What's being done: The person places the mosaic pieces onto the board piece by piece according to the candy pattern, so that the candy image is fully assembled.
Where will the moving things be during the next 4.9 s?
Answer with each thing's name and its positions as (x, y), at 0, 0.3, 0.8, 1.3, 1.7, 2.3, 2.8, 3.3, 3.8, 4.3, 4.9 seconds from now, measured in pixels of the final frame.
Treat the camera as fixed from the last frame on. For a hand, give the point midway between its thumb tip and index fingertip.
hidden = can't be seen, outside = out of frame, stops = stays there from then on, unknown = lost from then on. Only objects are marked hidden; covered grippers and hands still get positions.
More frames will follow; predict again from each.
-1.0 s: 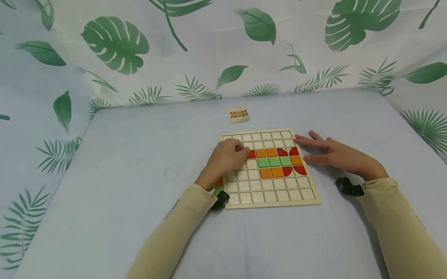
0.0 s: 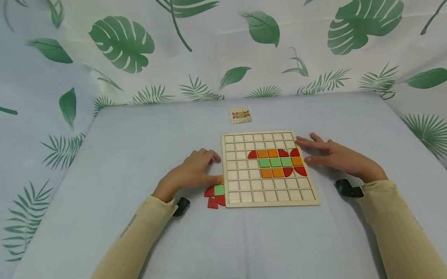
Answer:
green square tile: (219, 190) (219, 190) (219, 187) (216, 172) (215, 170) (212, 168) (213, 154) (219, 151) (239, 142) (251, 158) (254, 162)
orange square tile: (219, 181) (216, 172) (215, 173) (211, 164) (210, 163) (206, 164) stops
left hand: (228, 170) (226, 168) (227, 169) (224, 163) (223, 172) (221, 169) (221, 157) (225, 148) (245, 139) (257, 156) (261, 160)

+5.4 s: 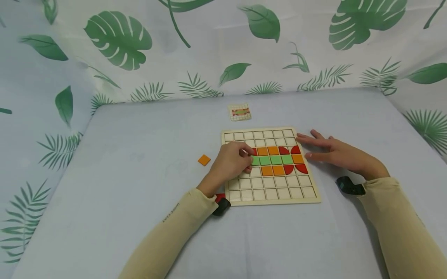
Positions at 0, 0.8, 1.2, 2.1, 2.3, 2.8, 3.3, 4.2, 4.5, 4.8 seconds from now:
red quarter-circle tile: (210, 190) (210, 190) (210, 190) (210, 190) (209, 190) (208, 180) (207, 168) (236, 150) (246, 162) (252, 168)
left hand: (261, 158) (248, 140) (228, 136) (217, 193) (216, 191) (215, 180) (214, 166) (242, 145) (254, 156) (258, 163)

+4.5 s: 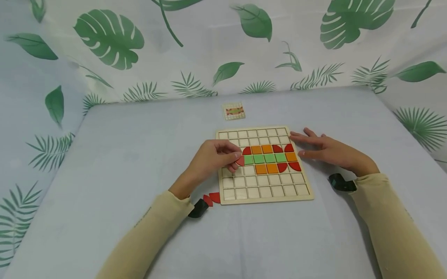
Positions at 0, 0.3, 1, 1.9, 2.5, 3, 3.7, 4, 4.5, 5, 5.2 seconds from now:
red quarter-circle tile: (240, 160) (246, 166) (249, 169) stops
red quarter-circle tile: (215, 198) (215, 198) (215, 198) (215, 198) (215, 198) (215, 198) (215, 198) (215, 198) (215, 195) (214, 186) (214, 185)
left hand: (248, 155) (252, 161) (255, 168) (255, 162) (246, 145) (216, 146) (223, 198) (223, 199) (223, 197) (221, 188) (220, 186)

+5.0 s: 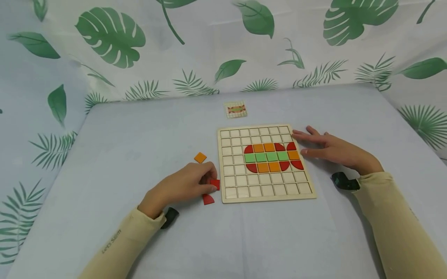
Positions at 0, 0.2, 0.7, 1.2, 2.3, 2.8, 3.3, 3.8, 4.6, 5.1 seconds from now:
red quarter-circle tile: (208, 199) (208, 199) (208, 199) (208, 199) (203, 191) (205, 177) (216, 143) (233, 144) (238, 153) (237, 154)
red quarter-circle tile: (215, 184) (215, 183) (219, 186) (216, 190) (216, 194) stops
left hand: (223, 187) (222, 184) (226, 186) (220, 193) (208, 193) (210, 179) (223, 146) (239, 145) (244, 154) (243, 154)

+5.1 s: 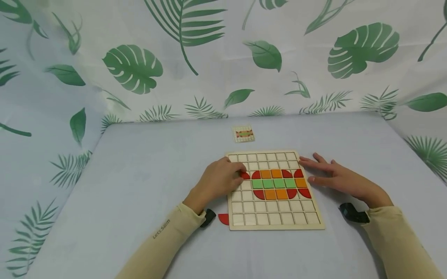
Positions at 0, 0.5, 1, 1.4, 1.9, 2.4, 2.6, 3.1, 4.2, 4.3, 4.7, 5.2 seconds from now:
orange square tile: hidden hidden hidden hidden (208, 181) (207, 181) (209, 182) (222, 157) (244, 183) stops
left hand: (251, 176) (252, 177) (251, 176) (243, 164) (215, 177) (214, 182) (216, 180) (227, 158) (250, 180) stops

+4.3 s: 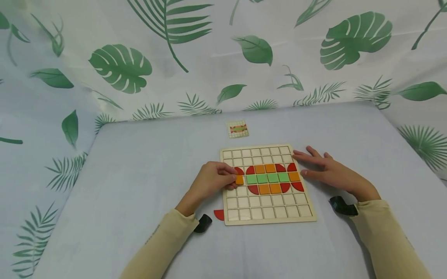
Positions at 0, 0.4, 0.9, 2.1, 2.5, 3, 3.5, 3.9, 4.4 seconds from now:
red quarter-circle tile: (219, 215) (219, 215) (219, 215) (219, 215) (219, 215) (219, 215) (219, 212) (219, 210) (216, 202)
left hand: (244, 177) (246, 177) (246, 177) (247, 180) (240, 176) (227, 208) (227, 213) (229, 213) (228, 202)

